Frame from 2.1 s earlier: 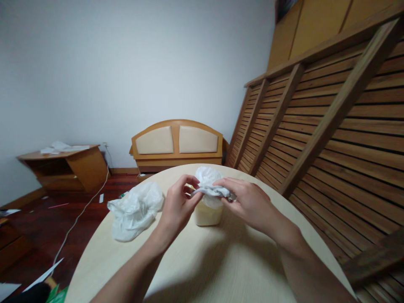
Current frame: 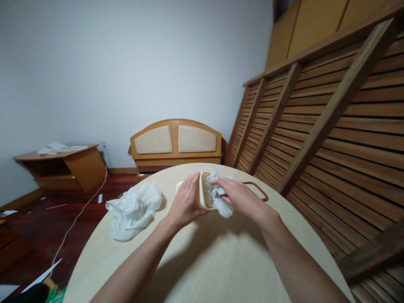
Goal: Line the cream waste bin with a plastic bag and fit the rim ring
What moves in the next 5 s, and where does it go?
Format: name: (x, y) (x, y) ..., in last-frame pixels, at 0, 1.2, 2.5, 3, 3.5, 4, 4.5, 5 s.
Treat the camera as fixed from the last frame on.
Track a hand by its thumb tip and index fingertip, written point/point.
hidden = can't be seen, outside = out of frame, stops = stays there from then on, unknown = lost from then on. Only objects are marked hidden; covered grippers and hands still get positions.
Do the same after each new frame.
cream waste bin: (197, 192) (195, 192) (194, 183) (187, 184) (187, 180) stops
white plastic bag: (218, 193) (222, 191) (236, 205) (224, 207) (213, 216) (207, 228) (213, 218) (210, 222)
left hand: (212, 209)/(203, 174) (199, 206)/(198, 175) (195, 197)/(182, 169) (190, 183)/(177, 170) (189, 212)/(184, 196) (194, 223)/(194, 201) (191, 230)/(192, 205) (190, 240)/(185, 214)
right hand: (220, 195)/(210, 187) (234, 191)/(223, 183) (241, 196)/(238, 196) (232, 210)/(227, 198) (223, 221)/(214, 209) (214, 233)/(205, 221) (239, 208)/(231, 196) (249, 203)/(241, 194)

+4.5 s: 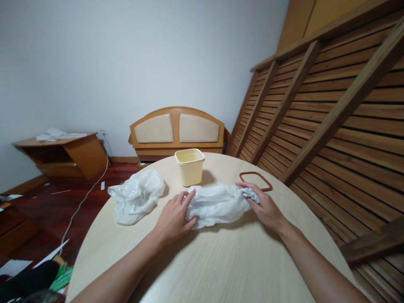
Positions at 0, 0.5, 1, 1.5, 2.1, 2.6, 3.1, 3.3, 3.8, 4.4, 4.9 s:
white plastic bag: (218, 205) (215, 209) (213, 204) (205, 209) (213, 213) (212, 206) (213, 204) (214, 205) (213, 203) (216, 217) (220, 219)
left hand: (195, 216)/(197, 193) (195, 226)/(189, 201) (182, 214)/(182, 207) (171, 185)/(169, 186) (204, 238)/(206, 205) (185, 210)/(190, 192) (193, 213)/(192, 201) (201, 222)/(205, 214) (206, 220)/(210, 221) (211, 237)/(222, 219) (216, 240)/(225, 217)
right hand: (245, 196)/(237, 184) (256, 191)/(247, 182) (231, 213)/(223, 194) (237, 207)/(224, 200) (229, 223)/(220, 197) (243, 203)/(236, 191) (234, 219)/(226, 202) (236, 214)/(226, 205) (240, 211)/(229, 200) (255, 215)/(237, 197) (235, 237)/(225, 199)

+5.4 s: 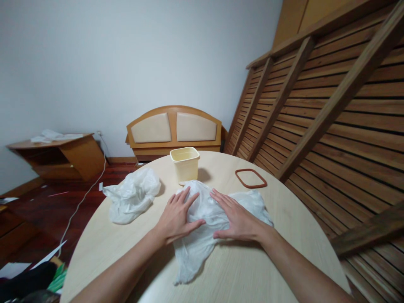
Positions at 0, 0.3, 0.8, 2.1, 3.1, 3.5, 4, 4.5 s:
white plastic bag: (208, 222) (207, 230) (207, 234) (204, 236) (209, 237) (206, 237) (206, 235) (199, 234)
left hand: (203, 222)/(199, 194) (203, 231)/(200, 201) (203, 246)/(204, 205) (189, 198)/(194, 193) (204, 251)/(209, 208) (209, 245)/(215, 213) (206, 231)/(206, 223) (199, 221)/(200, 218)
right hand: (214, 240)/(208, 195) (210, 236)/(208, 193) (209, 247)/(202, 206) (206, 250)/(200, 199) (213, 247)/(203, 202) (217, 250)/(204, 209) (222, 237)/(211, 209) (240, 198)/(240, 190)

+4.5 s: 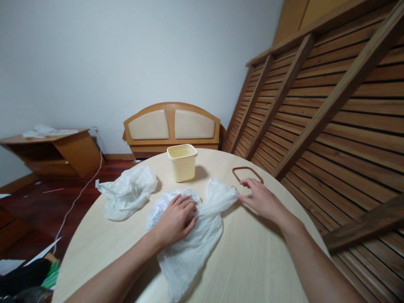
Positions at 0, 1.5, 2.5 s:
white plastic bag: (196, 231) (204, 226) (204, 225)
left hand: (196, 218)/(197, 215) (193, 217)/(201, 211) (198, 228)/(203, 217)

